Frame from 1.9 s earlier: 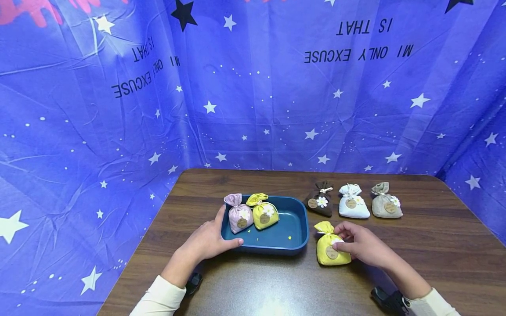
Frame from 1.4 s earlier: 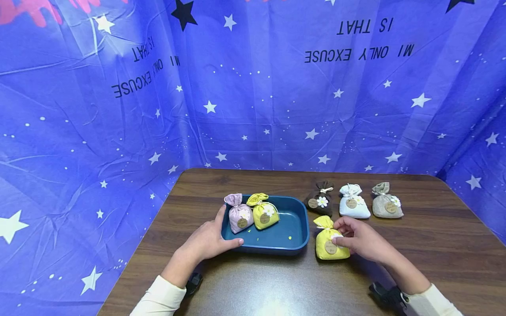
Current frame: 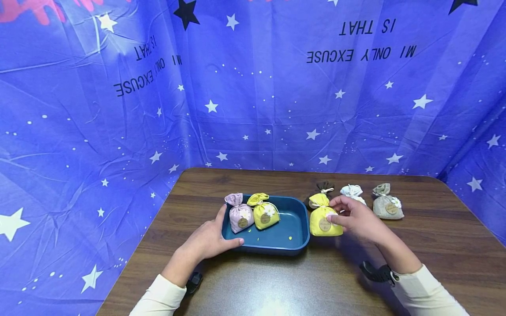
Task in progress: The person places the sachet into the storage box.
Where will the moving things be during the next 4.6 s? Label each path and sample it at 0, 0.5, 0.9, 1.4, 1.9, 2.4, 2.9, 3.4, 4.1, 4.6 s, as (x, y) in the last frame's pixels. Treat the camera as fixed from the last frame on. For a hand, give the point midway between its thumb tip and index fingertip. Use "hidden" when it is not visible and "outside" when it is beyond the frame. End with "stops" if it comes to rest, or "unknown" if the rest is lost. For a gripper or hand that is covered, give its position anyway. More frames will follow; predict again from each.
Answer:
yellow sachet: (324, 219) (319, 213) (314, 210) (305, 208) (295, 206) (290, 207) (285, 207) (284, 209) (288, 216) (288, 216)
right hand: (329, 214) (325, 209) (319, 205) (309, 203) (299, 202) (293, 202) (287, 202) (285, 205) (289, 205) (318, 194)

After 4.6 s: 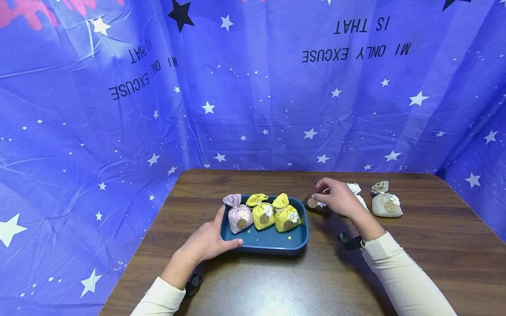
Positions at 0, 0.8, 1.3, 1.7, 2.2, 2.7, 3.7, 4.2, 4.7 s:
beige sachet: (385, 202) (385, 202) (385, 202) (385, 202) (385, 202) (384, 203) (375, 195) (365, 191) (356, 189)
right hand: (316, 193) (381, 191) (394, 193) (392, 197) (390, 197) (390, 199) (381, 192) (373, 188) (363, 187)

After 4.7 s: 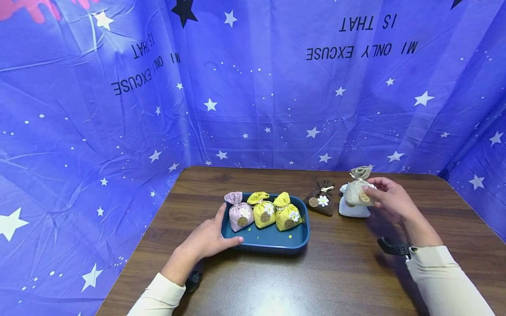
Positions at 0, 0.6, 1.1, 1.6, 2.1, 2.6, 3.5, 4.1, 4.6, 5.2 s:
beige sachet: (359, 190) (349, 190) (334, 191) (317, 197) (298, 199) (282, 204) (256, 216) (244, 223) (239, 225) (241, 228)
right hand: (365, 187) (354, 187) (340, 188) (322, 192) (302, 196) (286, 200) (258, 212) (246, 220) (241, 226) (244, 225)

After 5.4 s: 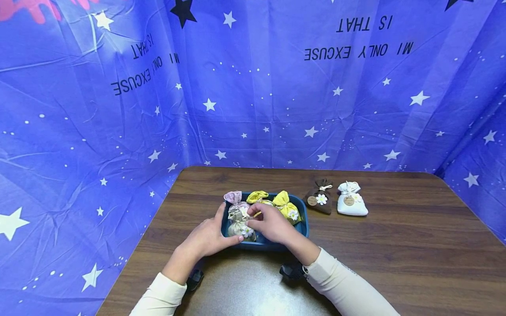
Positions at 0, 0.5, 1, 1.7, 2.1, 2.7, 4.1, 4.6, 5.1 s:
right hand: (247, 220) (272, 203) (305, 195) (347, 191) (359, 192) (356, 195) (353, 196) (353, 195) (349, 192)

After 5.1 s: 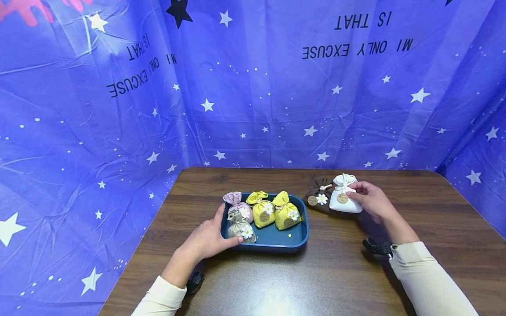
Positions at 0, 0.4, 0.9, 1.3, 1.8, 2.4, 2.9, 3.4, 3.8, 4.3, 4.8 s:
white sachet: (345, 197) (339, 195) (328, 194) (321, 194) (308, 197) (289, 205) (277, 212) (268, 218) (264, 222) (259, 225) (263, 227)
right hand: (349, 191) (343, 190) (333, 189) (325, 189) (312, 193) (291, 200) (279, 206) (269, 213) (265, 217) (259, 221) (264, 220)

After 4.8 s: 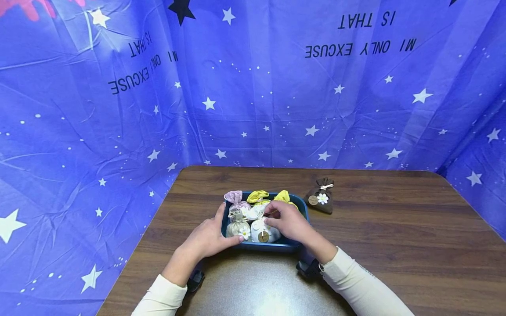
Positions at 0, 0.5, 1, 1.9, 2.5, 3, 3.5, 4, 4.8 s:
right hand: (265, 219) (288, 204) (318, 193) (327, 195) (323, 195) (322, 195) (323, 194) stops

